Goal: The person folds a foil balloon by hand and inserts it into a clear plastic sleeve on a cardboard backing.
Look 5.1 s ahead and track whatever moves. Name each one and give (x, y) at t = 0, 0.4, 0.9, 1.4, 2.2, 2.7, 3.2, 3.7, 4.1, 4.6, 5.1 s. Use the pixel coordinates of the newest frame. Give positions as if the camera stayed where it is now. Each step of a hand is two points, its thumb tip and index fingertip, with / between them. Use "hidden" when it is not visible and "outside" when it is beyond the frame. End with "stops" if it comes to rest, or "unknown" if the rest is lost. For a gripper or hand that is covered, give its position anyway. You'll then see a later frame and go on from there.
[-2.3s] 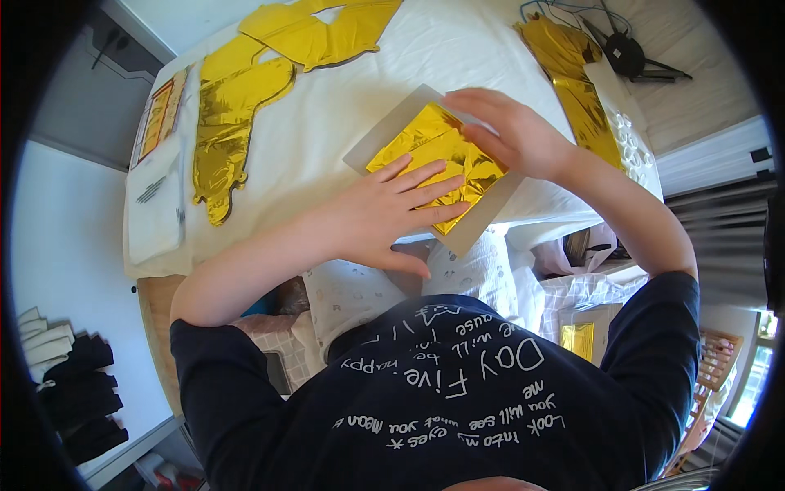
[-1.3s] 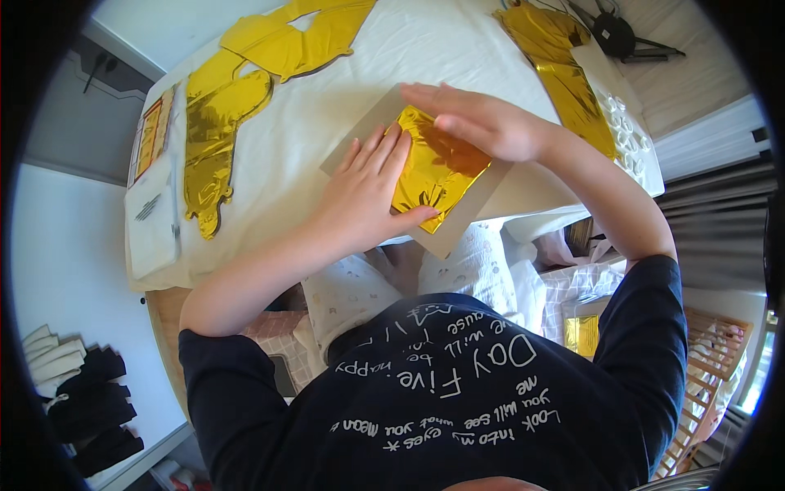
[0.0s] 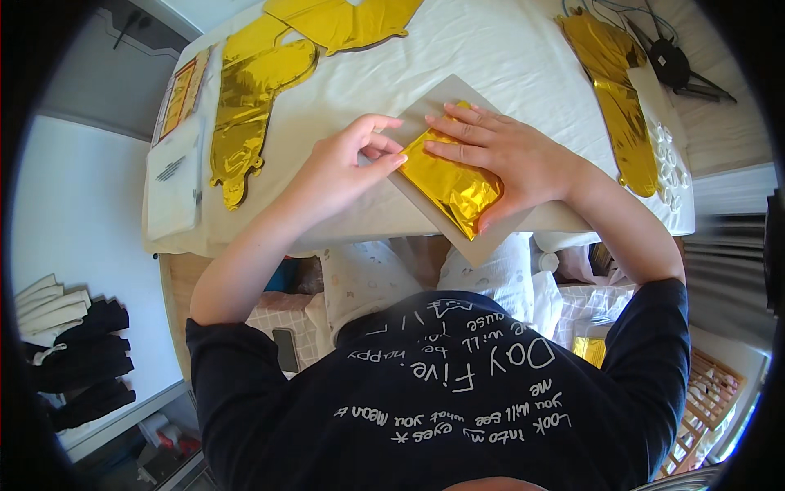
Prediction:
clear plastic sleeve with printed text: (173, 180) (173, 180) (173, 180) (173, 180) (173, 180) (173, 180) (173, 180) (173, 180) (173, 179) (231, 74) (521, 80)
left hand: (396, 162)/(397, 128) (410, 162)/(404, 137) (389, 191)/(405, 160) (209, 83)/(205, 80) (222, 297)/(228, 289) (246, 252)/(245, 258) (199, 274)/(194, 280) (174, 200)/(165, 201) (171, 196)/(167, 199) (214, 65)/(222, 51) (521, 76)/(510, 57)

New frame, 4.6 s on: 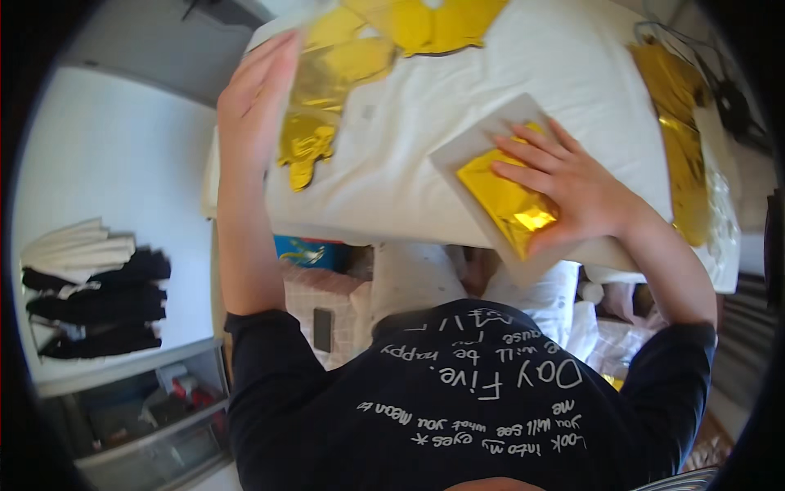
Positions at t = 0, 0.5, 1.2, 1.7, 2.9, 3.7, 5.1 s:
folded gold foil balloon: (518, 187) (508, 188) (523, 187) (534, 198) (535, 190) (541, 192) (542, 195)
clear plastic sleeve with printed text: (307, 68) (590, 107) (592, 98) stops
left hand: (289, 56)/(297, 42) (591, 103)/(581, 81) (521, 241)/(530, 221) (526, 231)/(561, 192) (534, 241)/(582, 184) (533, 241)/(585, 186) (540, 244)/(575, 182)
right hand: (529, 249)/(500, 161) (517, 252)/(485, 164) (528, 257)/(499, 128) (575, 152)/(527, 85) (610, 171)/(613, 162) (559, 122)/(537, 152) (593, 124)/(587, 94)

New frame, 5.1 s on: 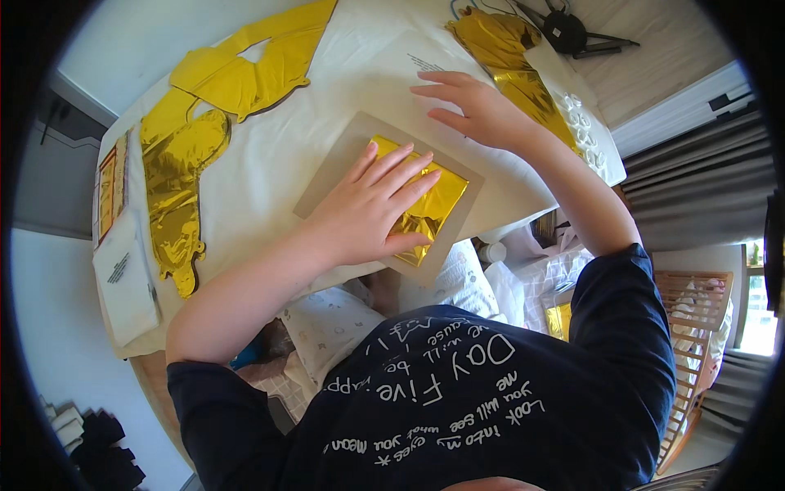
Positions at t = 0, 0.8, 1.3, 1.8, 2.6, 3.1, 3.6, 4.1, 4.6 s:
clear plastic sleeve with printed text: (423, 88) (424, 93) (427, 91) (415, 91) (413, 96) (426, 110) (437, 120) (437, 123) (445, 127)
right hand: (431, 112)/(418, 88) (385, 109)/(371, 91) (386, 106)/(368, 93) (383, 114)/(358, 105) (388, 110)/(374, 96) (459, 149)/(434, 119) (476, 172)/(456, 141) (482, 172)/(463, 148) (487, 185)/(469, 160)

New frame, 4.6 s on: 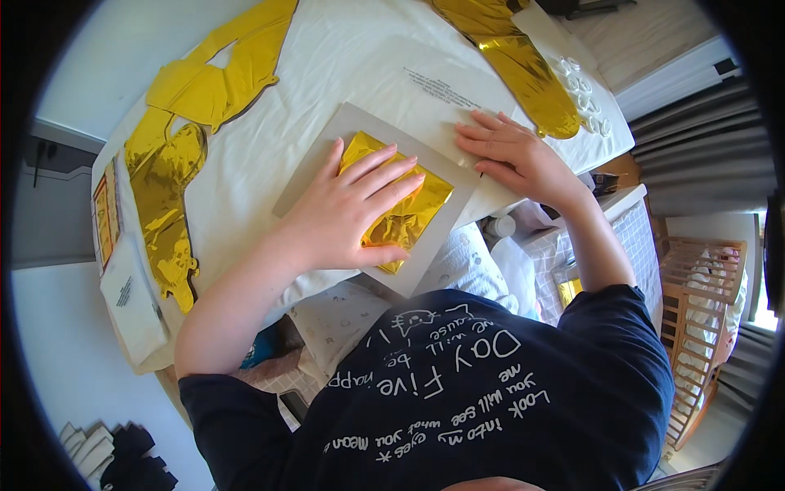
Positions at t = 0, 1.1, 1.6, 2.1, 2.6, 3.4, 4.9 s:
clear plastic sleeve with printed text: (429, 106) (435, 111) (436, 112) (436, 112) (439, 115) (439, 117) (442, 130)
right hand: (481, 165)/(460, 139) (480, 170)/(467, 151) (479, 169)/(466, 156) (483, 165)/(473, 159) (481, 198)/(469, 181) (474, 198)/(459, 180) (418, 213)/(394, 156)

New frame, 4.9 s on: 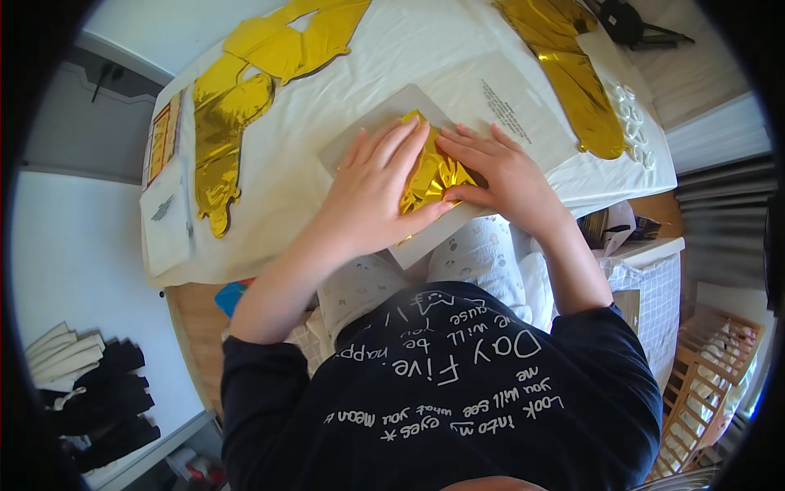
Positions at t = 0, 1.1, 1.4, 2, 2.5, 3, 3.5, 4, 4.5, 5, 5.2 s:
folded gold foil balloon: (411, 174) (414, 170) (415, 171) (429, 162) (429, 155) (424, 155) (422, 156) (420, 155) (426, 155) (430, 156) (432, 156)
grey cardboard backing: (408, 173) (411, 172) (414, 171) (428, 162) (428, 156) (423, 156) (423, 156) (421, 154) (424, 154) (429, 155) (431, 156)
clear plastic sleeve with printed text: (488, 124) (480, 131) (481, 131) (498, 135) (508, 136) (510, 141) (514, 144) stops
left hand: (443, 223)/(429, 130) (457, 204)/(417, 128) (455, 207)/(420, 125) (461, 205)/(439, 115) (457, 200)/(444, 110) (450, 189)/(448, 111) (445, 193)/(451, 116) (439, 192)/(449, 117) (447, 190)/(451, 113) unknown
right hand: (452, 196)/(440, 139) (460, 131)/(447, 100) (464, 126)/(448, 100) (472, 139)/(470, 96) (492, 166)/(475, 113) (483, 181)/(473, 132) (490, 166)/(481, 139) (491, 159)/(490, 136) (495, 155)/(489, 136) (488, 180)/(480, 133) (486, 207)/(473, 158)

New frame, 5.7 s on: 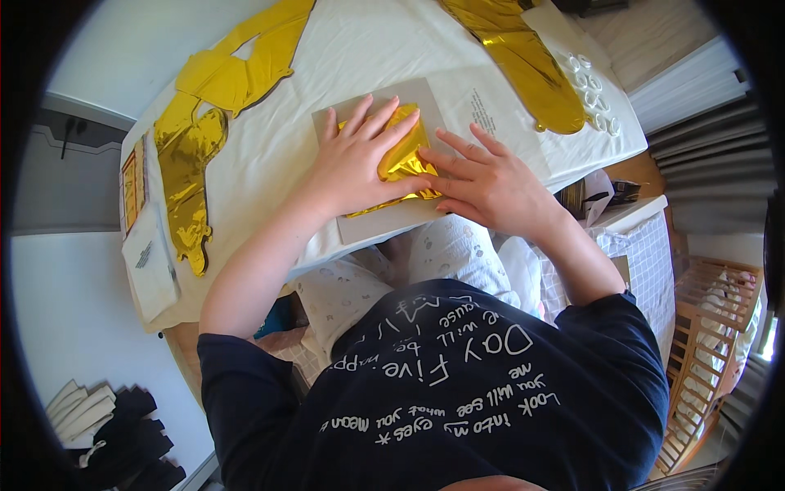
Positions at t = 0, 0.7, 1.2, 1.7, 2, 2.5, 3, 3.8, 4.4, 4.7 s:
folded gold foil balloon: (388, 160) (389, 160) (391, 158) (392, 158) (388, 159) (385, 195) (383, 234) (401, 229) (407, 226) (395, 229)
grey cardboard backing: (388, 160) (388, 161) (388, 159) (389, 159) (389, 160) (386, 194) (382, 230) (394, 226) (404, 222) (394, 224)
clear plastic sleeve with printed text: (471, 128) (473, 132) (473, 132) (462, 137) (444, 141) (432, 167) (419, 194) (421, 246) (410, 291) (407, 297)
left hand: (418, 188)/(412, 113) (423, 196)/(418, 116) (423, 199)/(413, 107) (425, 197)/(389, 87) (416, 165)/(377, 76) (306, 185)/(319, 179) (345, 274)/(401, 238) (384, 268)/(400, 255) (388, 272)/(394, 249) (375, 272)/(385, 268)
right hand: (445, 209)/(428, 181) (450, 198)/(437, 166) (449, 193)/(431, 153) (419, 178)/(405, 121) (396, 193)/(382, 126) unknown

